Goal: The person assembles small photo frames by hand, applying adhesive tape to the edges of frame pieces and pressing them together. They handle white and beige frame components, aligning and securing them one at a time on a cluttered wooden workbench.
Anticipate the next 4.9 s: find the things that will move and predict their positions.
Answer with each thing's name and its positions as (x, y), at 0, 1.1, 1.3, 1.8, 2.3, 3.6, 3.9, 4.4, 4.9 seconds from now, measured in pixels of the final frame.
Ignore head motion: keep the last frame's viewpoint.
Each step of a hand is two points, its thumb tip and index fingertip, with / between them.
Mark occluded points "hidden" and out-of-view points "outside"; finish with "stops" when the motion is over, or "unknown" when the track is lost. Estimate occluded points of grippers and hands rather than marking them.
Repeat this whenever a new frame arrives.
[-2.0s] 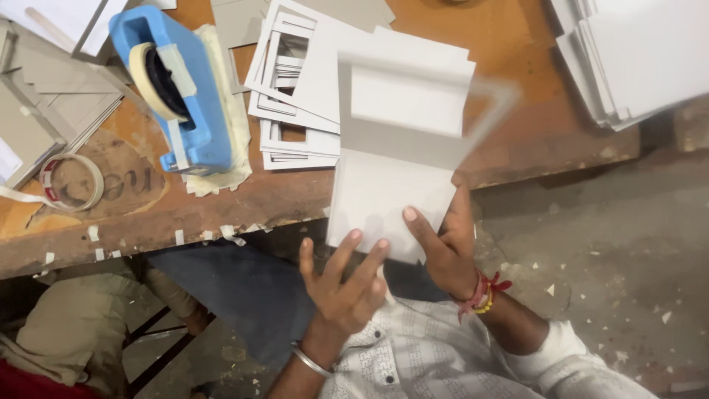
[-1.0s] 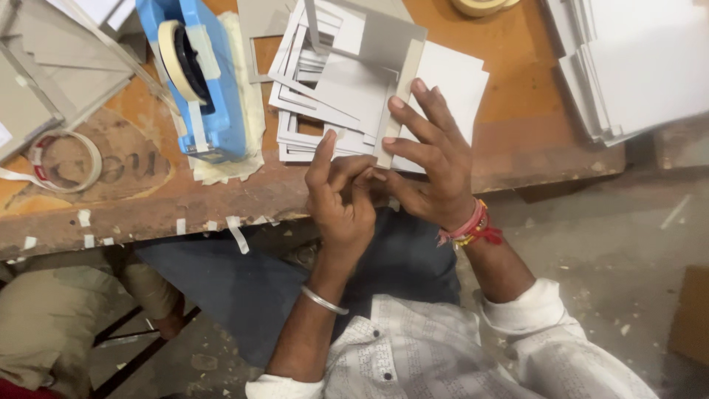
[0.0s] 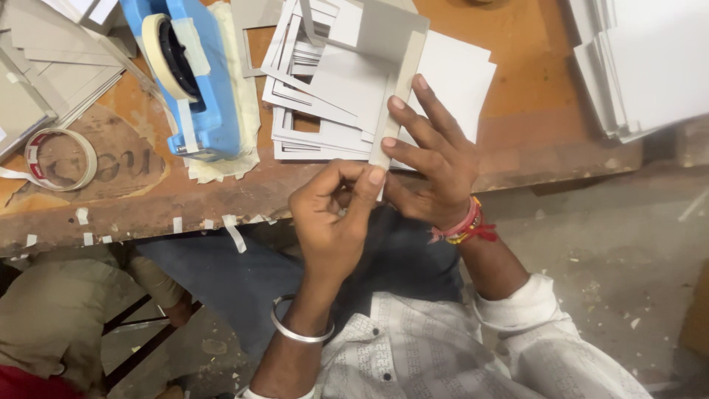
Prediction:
beige and white folding card frame with window: (393, 78) (398, 78) (398, 78) (431, 84) (413, 94) (411, 105) (405, 104) stops
left hand: (376, 171)/(380, 177) (372, 176)/(360, 160) (391, 159)/(372, 173) (320, 182)/(329, 189) (371, 200)/(328, 151) (403, 186)/(398, 174) (395, 193)/(378, 173) (175, 144)/(161, 136) (173, 172)/(176, 180)
right hand: (368, 165)/(388, 139) (372, 164)/(394, 140) (374, 159)/(401, 135) (425, 162)/(468, 140) (388, 177)/(397, 175) (391, 187)/(406, 182) (393, 185)/(400, 175) stops

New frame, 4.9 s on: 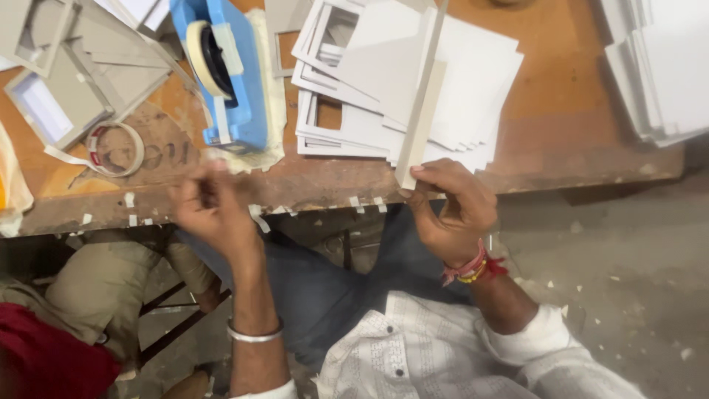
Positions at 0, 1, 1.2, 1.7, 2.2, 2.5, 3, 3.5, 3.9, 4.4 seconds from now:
beige and white folding card frame with window: (422, 102) (425, 103) (428, 106) (426, 102) (421, 103) (422, 103) (424, 107) (416, 104) (315, 119) (196, 244)
stack of white window-cut card blanks: (401, 86) (401, 86) (401, 86) (401, 86) (401, 86) (401, 86) (401, 86) (401, 86) (401, 86) (395, 102)
small piece of masking tape: (216, 158) (327, 157) (330, 151) (336, 148) (353, 151) (343, 149) (340, 130) (370, 162) (230, 182) hidden
left hand: (213, 155)/(214, 164) (396, 185)/(335, 155) (397, 183)/(338, 146) (396, 180)/(344, 146) (395, 176)/(355, 145) (389, 179)/(343, 141) (391, 160)/(339, 128) (389, 165)/(354, 153) (276, 188)/(235, 180) (248, 207)/(241, 189)
right hand: (408, 181)/(420, 167) (407, 177)/(412, 163) (405, 181)/(413, 165) (405, 179)/(413, 164) (406, 186)/(411, 163) (404, 179)/(415, 161) (399, 180)/(424, 155) (403, 181)/(427, 159) (451, 118)/(479, 87) (385, 77)/(399, 47)

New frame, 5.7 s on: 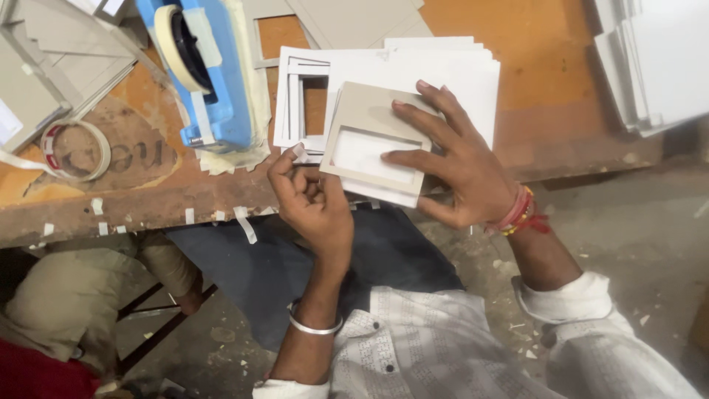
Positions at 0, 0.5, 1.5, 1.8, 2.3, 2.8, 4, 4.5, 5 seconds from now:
beige and white folding card frame with window: (380, 142) (381, 142) (374, 162) (375, 135) (384, 122) (394, 102) (395, 108) stops
small piece of masking tape: (298, 151) (306, 155) (300, 168) (303, 152) (314, 155) (334, 146) hidden (324, 170) hidden
left hand: (329, 167)/(298, 149) (335, 164)/(305, 151) (330, 178)/(299, 165) (334, 159)/(308, 148) (348, 169)/(314, 147) (356, 150)/(329, 134) (345, 156)/(314, 138) (334, 168)/(328, 165) (353, 162)/(357, 173)
right hand: (418, 198)/(391, 161) (401, 172)/(419, 157) (386, 141)/(390, 113) (386, 138)/(387, 119) (390, 137)/(387, 119) (387, 169)/(385, 149) (376, 169)/(372, 154) stops

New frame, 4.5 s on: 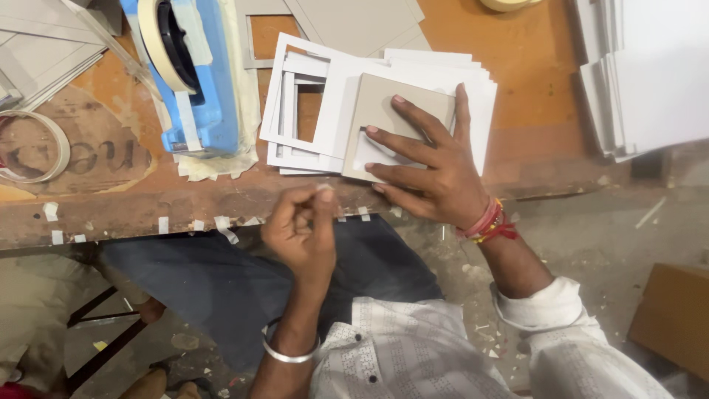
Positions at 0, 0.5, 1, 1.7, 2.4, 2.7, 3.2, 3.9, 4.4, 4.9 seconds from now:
beige and white folding card frame with window: (399, 131) (400, 131) (401, 136) (404, 229) (349, 278) (330, 323) (342, 313) (445, 122) (436, 131) (434, 130)
left hand: (334, 188)/(328, 184) (354, 182)/(356, 193) (357, 177)/(354, 194) (382, 286)/(354, 272) (353, 326)/(342, 298) (304, 348)/(309, 336) (304, 342)/(311, 319) (409, 144)/(394, 103) (401, 174)/(407, 152) (395, 165)/(393, 153)
right hand: (378, 186)/(375, 175) (378, 186)/(375, 177) (385, 194)/(379, 180) (403, 286)/(398, 279) (355, 320)/(353, 322) (347, 380)/(338, 377) (359, 375)/(355, 365) (420, 176)/(425, 142) (429, 182)/(427, 125) (433, 181)/(440, 132)

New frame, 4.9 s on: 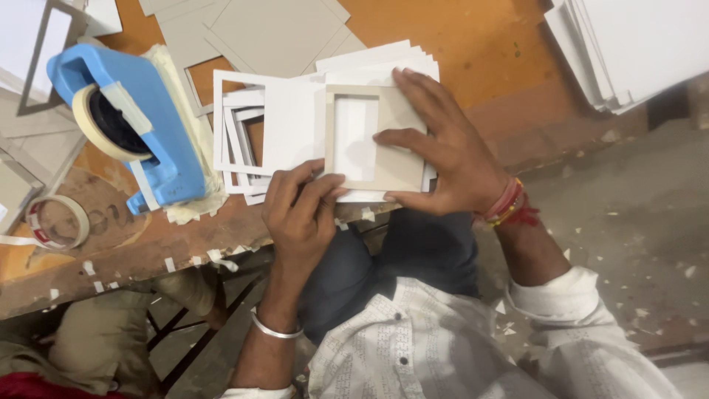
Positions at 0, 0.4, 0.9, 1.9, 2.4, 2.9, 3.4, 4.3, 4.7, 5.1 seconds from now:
beige and white folding card frame with window: (377, 139) (370, 137) (368, 142) (368, 138) (371, 139) (372, 139) (362, 157) (361, 160) (368, 228) (367, 194)
small piece of masking tape: hidden hidden hidden (53, 184) (208, 221) (347, 255) (317, 188) (319, 196) (307, 302) (283, 238)
small piece of masking tape: hidden hidden hidden hidden hidden (352, 271) (368, 216) (372, 206) (391, 275) (370, 255)
left hand: (344, 183)/(335, 174) (338, 183)/(333, 173) (198, 224)/(170, 218) (123, 207)/(72, 204) (247, 233)/(232, 236) (349, 250)/(356, 266) (366, 215)/(314, 187) (367, 210)/(317, 193) (357, 277)/(321, 241) (350, 265)/(281, 238)
right hand: (387, 192)/(381, 140) (388, 190)/(386, 142) (387, 194)/(390, 150) (387, 190)/(392, 144) (387, 189)/(393, 145) (386, 190)/(393, 147) (378, 210)/(374, 167) (381, 215)/(378, 174) (413, 286)/(396, 235) (385, 262)/(397, 217)

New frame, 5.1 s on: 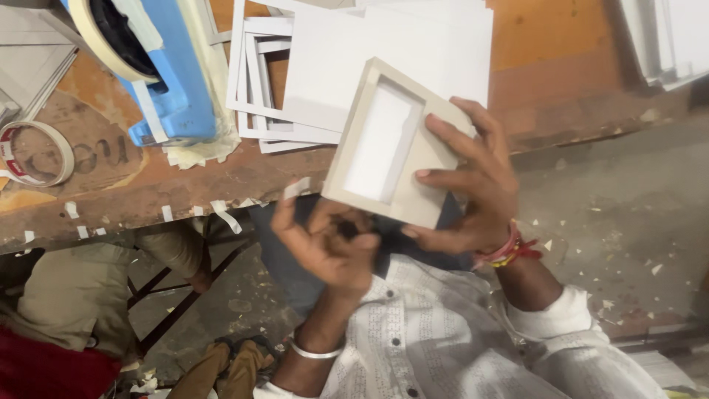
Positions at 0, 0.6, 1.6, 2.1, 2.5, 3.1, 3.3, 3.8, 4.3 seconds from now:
beige and white folding card frame with window: (399, 144) (393, 89) (386, 105) (388, 108) (391, 107) (394, 111) (397, 112) (404, 142) (421, 124)
small piece of masking tape: (296, 188) (270, 56) (338, 151) (359, 181) (366, 178) (366, 169) (365, 166) (366, 199) (371, 161)
small piece of masking tape: (395, 212) (363, 56) (377, 53) (383, 58) (389, 56) (394, 63) (396, 63) (426, 87) (447, 80)
left hand: (367, 224)/(293, 188) (354, 114)/(280, 75) (340, 165)/(307, 145) (354, 186)/(352, 177) (365, 180)/(308, 133) (364, 164)/(324, 128) (363, 167)/(335, 141) (352, 193)/(319, 172) (362, 181)/(361, 176)
right hand: (403, 224)/(422, 175) (380, 249)/(404, 227) (396, 166)/(389, 107) (394, 172)/(390, 123) (390, 172)/(389, 125) (394, 173)/(393, 125) (402, 176)/(397, 125) (417, 213)/(419, 165) (406, 181)/(422, 146)

